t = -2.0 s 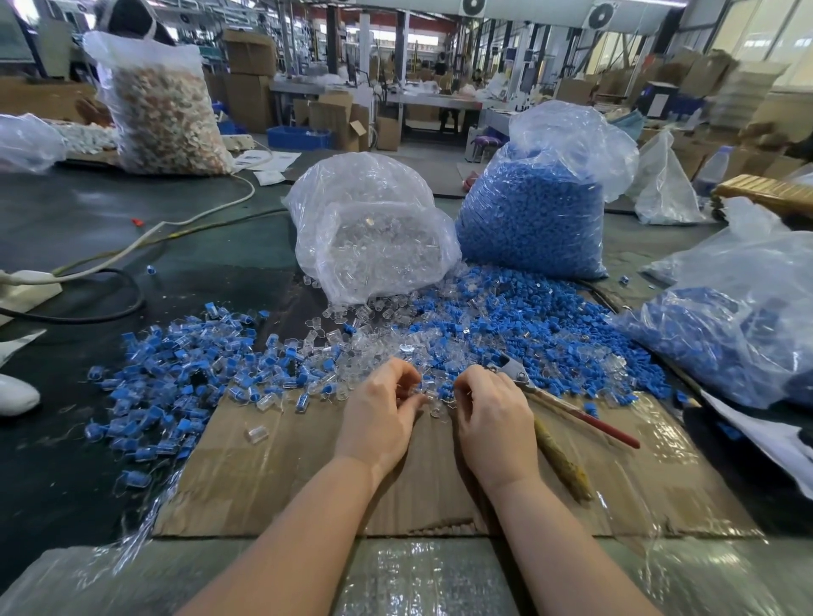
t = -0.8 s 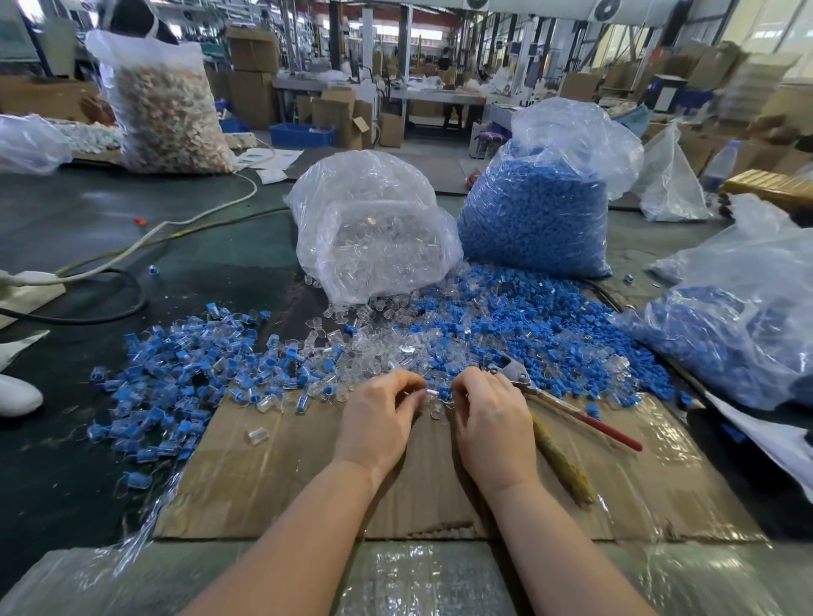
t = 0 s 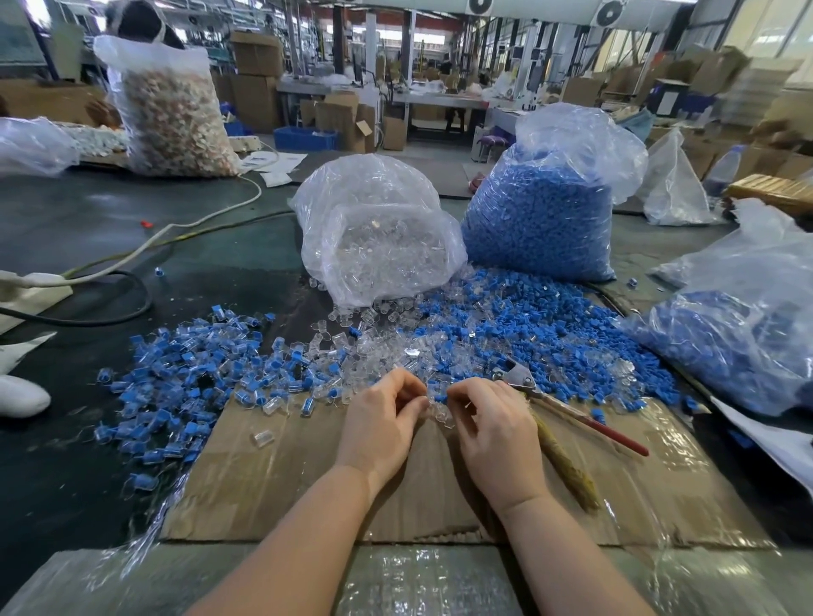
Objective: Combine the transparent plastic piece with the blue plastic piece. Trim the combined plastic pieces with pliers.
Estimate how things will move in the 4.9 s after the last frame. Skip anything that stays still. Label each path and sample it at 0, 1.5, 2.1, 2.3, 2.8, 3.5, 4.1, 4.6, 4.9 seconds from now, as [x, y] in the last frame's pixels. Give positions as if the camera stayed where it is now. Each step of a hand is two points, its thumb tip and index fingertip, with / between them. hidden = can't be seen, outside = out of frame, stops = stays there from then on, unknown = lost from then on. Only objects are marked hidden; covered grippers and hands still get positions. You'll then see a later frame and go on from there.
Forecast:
pliers with red and yellow handles: [550, 424] [550, 424] [540, 413] [496, 397] [473, 409] [480, 406] [548, 410] [555, 421] [555, 421]
transparent plastic piece: [428, 400] hidden [417, 369] [422, 352] [412, 354] [415, 353] hidden hidden hidden
left hand: [426, 398]/[434, 397] [428, 395]/[432, 393] [417, 371]/[417, 366] [421, 358]/[422, 351] [410, 355]/[413, 352] [410, 354]/[414, 349] [295, 343]/[308, 329] [414, 377]/[418, 366] [437, 397]/[437, 374]
right hand: [452, 403]/[451, 401] [486, 391]/[504, 367] [510, 378]/[537, 393] [469, 366]/[489, 407] [464, 441]/[455, 426] [462, 423]/[462, 418] [508, 407]/[550, 390] [487, 392]/[487, 373] [459, 389]/[451, 369]

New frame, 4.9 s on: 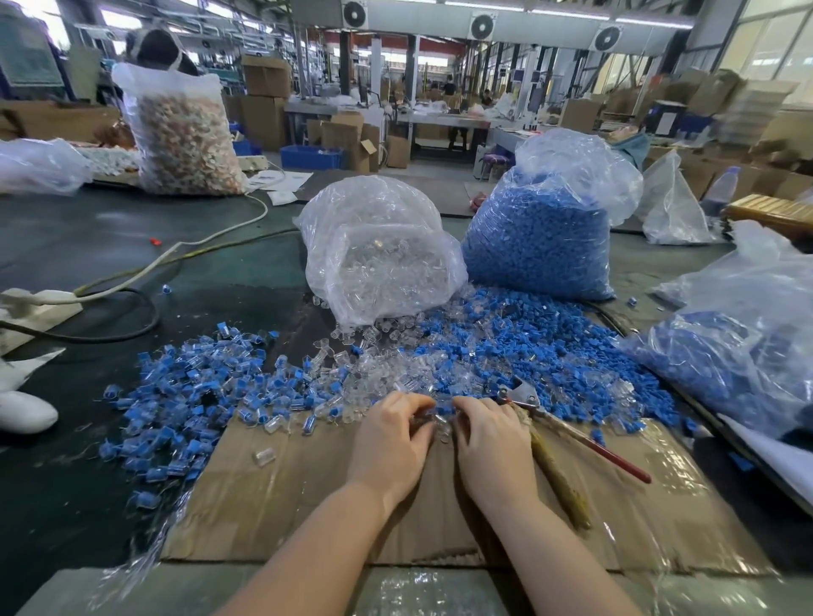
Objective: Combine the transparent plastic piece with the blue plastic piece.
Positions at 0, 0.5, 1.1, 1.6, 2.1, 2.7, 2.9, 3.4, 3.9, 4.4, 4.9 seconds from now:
transparent plastic piece: hidden hidden hidden hidden hidden [416, 418] [417, 419] [426, 415] [431, 414] stops
left hand: [437, 416]/[437, 394] [439, 422]/[441, 407] [427, 413]/[440, 401] [428, 412]/[436, 405] [424, 419]/[432, 399] [430, 423]/[435, 402] [429, 424]/[435, 404] [427, 418]/[436, 413] stops
right hand: [458, 409]/[451, 388] [461, 420]/[449, 409] [463, 423]/[448, 413] [466, 410]/[460, 390] [467, 414]/[456, 394] [463, 420]/[455, 398] [468, 414]/[460, 406] [464, 417]/[459, 417] [447, 421]/[451, 424] [440, 427]/[448, 434] [435, 430]/[435, 414]

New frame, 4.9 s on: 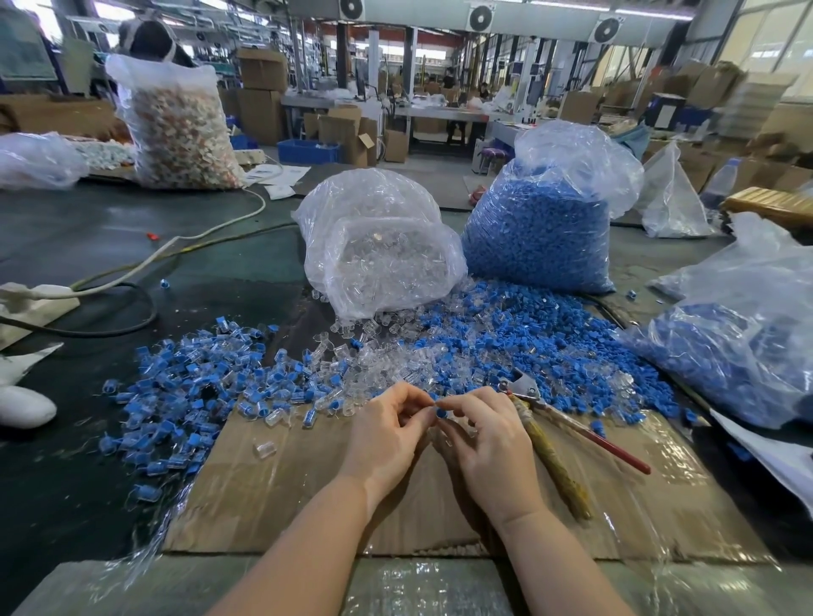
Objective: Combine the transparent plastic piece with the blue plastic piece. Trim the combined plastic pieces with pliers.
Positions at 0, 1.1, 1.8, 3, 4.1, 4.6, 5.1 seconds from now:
pliers with red and yellow handles: [551, 437] [552, 437] [472, 436] [481, 437] [548, 431] [560, 435] [560, 435]
transparent plastic piece: [434, 410] hidden [418, 382] [420, 378] hidden hidden hidden
blue plastic piece: [441, 413] [430, 401] [423, 382] [425, 378] hidden hidden hidden
left hand: [434, 409]/[436, 406] [426, 403]/[426, 398] [418, 385]/[418, 384] [414, 382]/[416, 380] [269, 359]/[283, 352] [411, 388]/[413, 379] [440, 406]/[444, 369]
right hand: [436, 422]/[437, 406] [524, 419]/[558, 400] [455, 404]/[457, 435] [484, 471]/[456, 450] [516, 425]/[555, 401] [506, 404]/[499, 390] [480, 386]/[470, 384]

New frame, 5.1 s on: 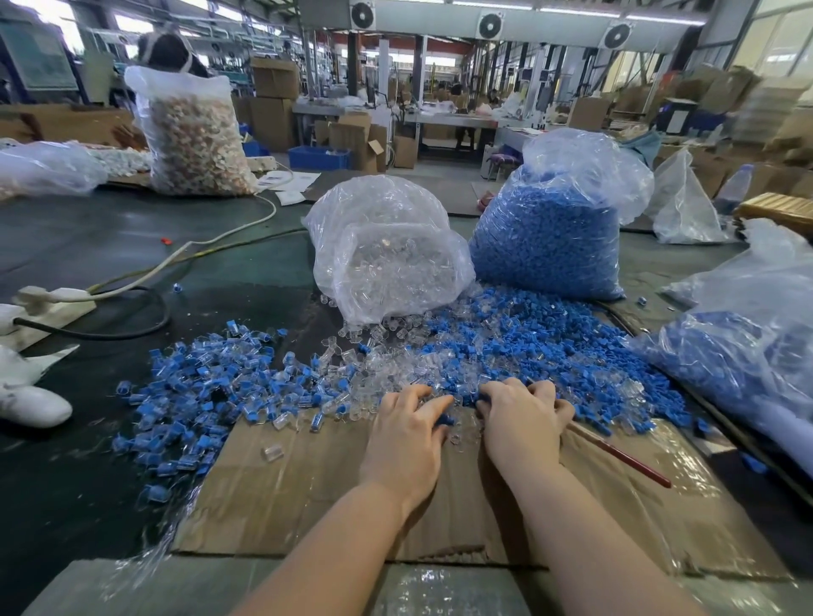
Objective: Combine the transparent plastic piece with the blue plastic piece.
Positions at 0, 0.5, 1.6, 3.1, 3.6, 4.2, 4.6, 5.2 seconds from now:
transparent plastic piece: hidden hidden hidden [419, 416] [429, 412] [429, 411] [438, 419] [435, 415]
left hand: [446, 412]/[450, 375] [441, 414]/[448, 389] [444, 417]/[450, 400] [429, 411]/[432, 413] [435, 416]/[437, 417] [429, 411]/[435, 409] [437, 421]/[444, 417] [434, 414]/[446, 408]
right hand: [486, 392]/[477, 390] [478, 393]/[477, 395] [475, 402]/[479, 395] [456, 414]/[449, 413] [468, 411]/[460, 399] [447, 417]/[452, 425] [445, 422]/[454, 430] [442, 422]/[440, 412]

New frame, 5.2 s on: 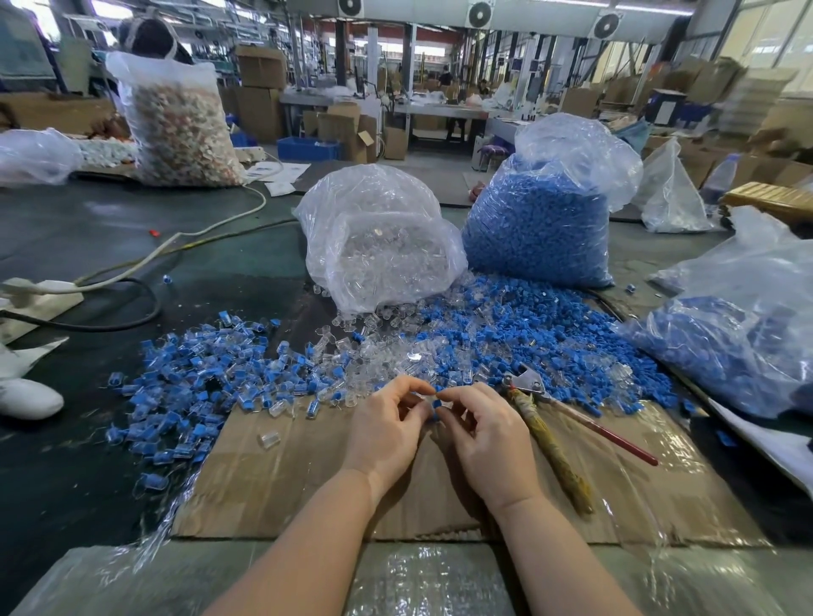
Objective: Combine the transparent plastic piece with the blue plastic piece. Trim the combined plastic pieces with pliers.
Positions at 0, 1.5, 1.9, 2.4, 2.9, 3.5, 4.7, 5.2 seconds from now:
pliers with red and yellow handles: [553, 429] [466, 416] [458, 413] [460, 416] [471, 413] [548, 423] stops
transparent plastic piece: [429, 400] [405, 363] [401, 360] [404, 361] [408, 361] hidden hidden hidden
blue plastic piece: [437, 403] [411, 363] [406, 360] [409, 361] [413, 361] hidden hidden hidden
left hand: [429, 399]/[440, 393] [402, 366]/[405, 359] [394, 364]/[399, 358] [398, 363]/[402, 357] [403, 364]/[407, 356] [263, 355]/[280, 341] [444, 384]/[448, 366] [427, 388]/[436, 377]
right hand: [437, 406]/[435, 397] [445, 404]/[452, 426] [466, 448]/[453, 433] [468, 453]/[456, 437] [464, 444]/[452, 434] [518, 418]/[559, 386] [458, 398]/[453, 391] [474, 395]/[463, 385]

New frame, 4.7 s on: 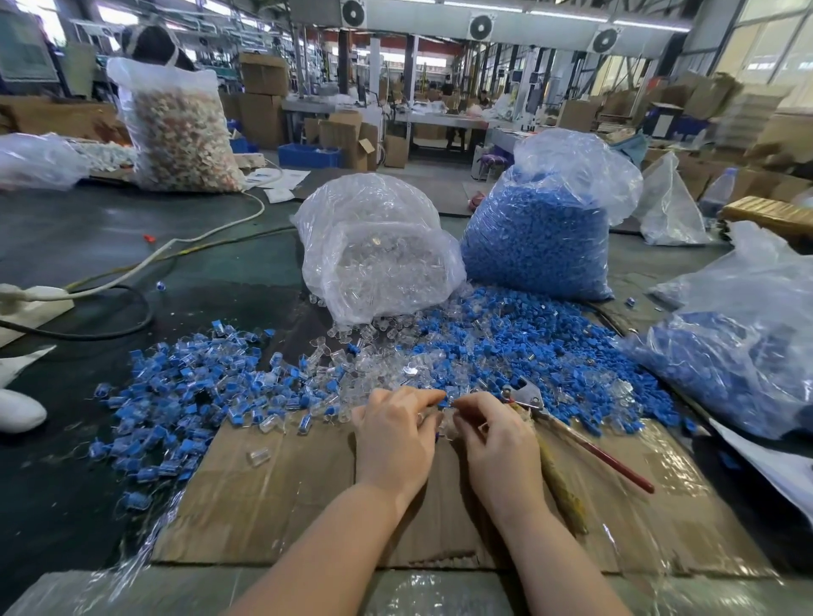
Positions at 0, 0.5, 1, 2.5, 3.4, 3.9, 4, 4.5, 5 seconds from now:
pliers with red and yellow handles: [553, 448] [553, 448] [553, 448] [553, 448] [553, 448] [553, 448] [553, 448] [549, 446] [493, 457]
transparent plastic piece: hidden [425, 403] hidden [436, 418] [436, 417] [437, 414] [436, 414] [431, 412] [421, 402]
blue plastic piece: hidden hidden hidden [445, 422] [442, 422] [442, 418] [440, 419] [436, 416] [426, 405]
left hand: [440, 400]/[445, 381] [423, 404]/[432, 393] [417, 400]/[426, 389] [436, 417]/[444, 410] [433, 414]/[440, 410] [435, 416]/[440, 412] [435, 416]/[439, 412] [432, 414]/[434, 406] [421, 402]/[423, 394]
right hand: [455, 415]/[450, 407] [471, 412]/[461, 401] [496, 394]/[480, 391] [447, 424]/[450, 423] [436, 428]/[437, 413] [439, 425]/[446, 404] [462, 410]/[472, 391] [528, 433]/[573, 420] [551, 435]/[537, 416]

